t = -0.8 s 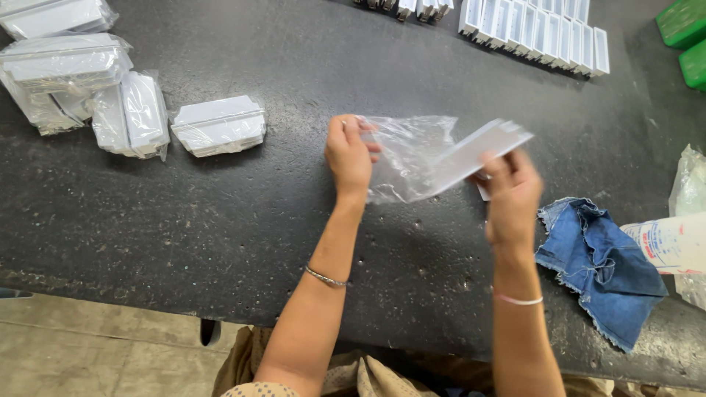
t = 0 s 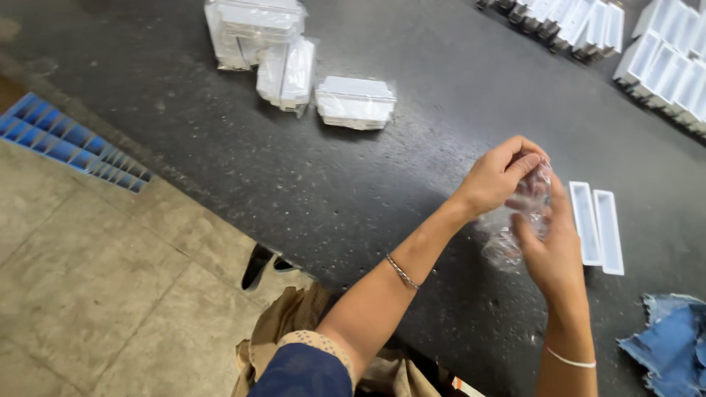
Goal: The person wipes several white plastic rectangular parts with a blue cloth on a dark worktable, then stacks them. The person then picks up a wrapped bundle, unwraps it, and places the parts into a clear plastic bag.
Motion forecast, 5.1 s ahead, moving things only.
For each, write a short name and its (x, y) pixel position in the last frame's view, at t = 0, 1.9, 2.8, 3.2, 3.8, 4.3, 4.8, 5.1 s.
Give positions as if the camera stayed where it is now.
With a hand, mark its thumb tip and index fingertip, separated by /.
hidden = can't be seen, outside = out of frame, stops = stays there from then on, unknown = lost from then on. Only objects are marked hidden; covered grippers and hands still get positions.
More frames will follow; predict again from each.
stack of white plastic parts: (596, 227) (596, 227) (596, 227) (596, 227) (596, 227) (593, 214) (672, 257) (670, 257)
plastic-wrapped bundle of white parts: (355, 103) (359, 94) (490, 163) (489, 166) (494, 168) (492, 168) (491, 168) (505, 179)
left hand: (539, 155)/(541, 155) (355, 126)/(364, 78) (503, 144)/(471, 117) (467, 143)/(457, 121) (486, 145)/(479, 129) (480, 147)/(477, 131) (476, 151)/(475, 133) (490, 162)/(486, 142)
right hand: (514, 212)/(546, 164) outside unknown

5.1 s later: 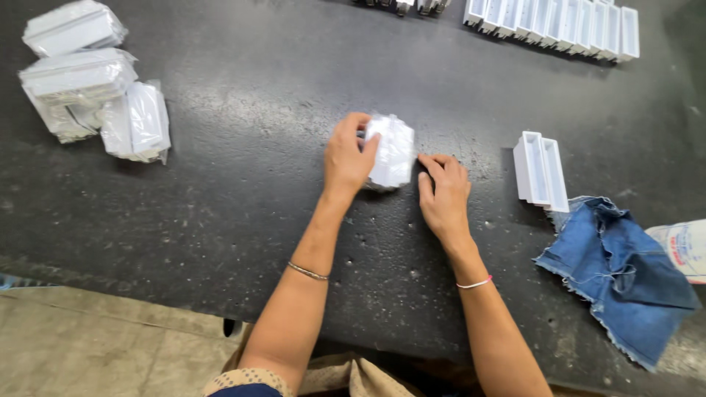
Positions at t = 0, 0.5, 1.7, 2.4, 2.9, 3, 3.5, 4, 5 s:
plastic-wrapped bundle of white parts: (386, 152) (422, 162) (426, 171) (428, 168) (434, 171) (433, 170) (434, 169) (429, 169) (435, 174)
left hand: (378, 138)/(368, 122) (408, 170)/(394, 128) (419, 161)/(414, 154) (425, 163)/(418, 156) (429, 164)/(421, 156) (429, 163)/(420, 155) (429, 161)/(423, 154) (420, 158)/(422, 150) (429, 167)/(425, 164)
right hand: (423, 176)/(421, 157) (421, 176)/(434, 142) (421, 173)/(433, 156) (437, 165)/(442, 165) (439, 166)/(444, 159) (434, 169)/(440, 159) (437, 170)/(441, 169) (434, 171)/(441, 174) (432, 175)/(441, 178)

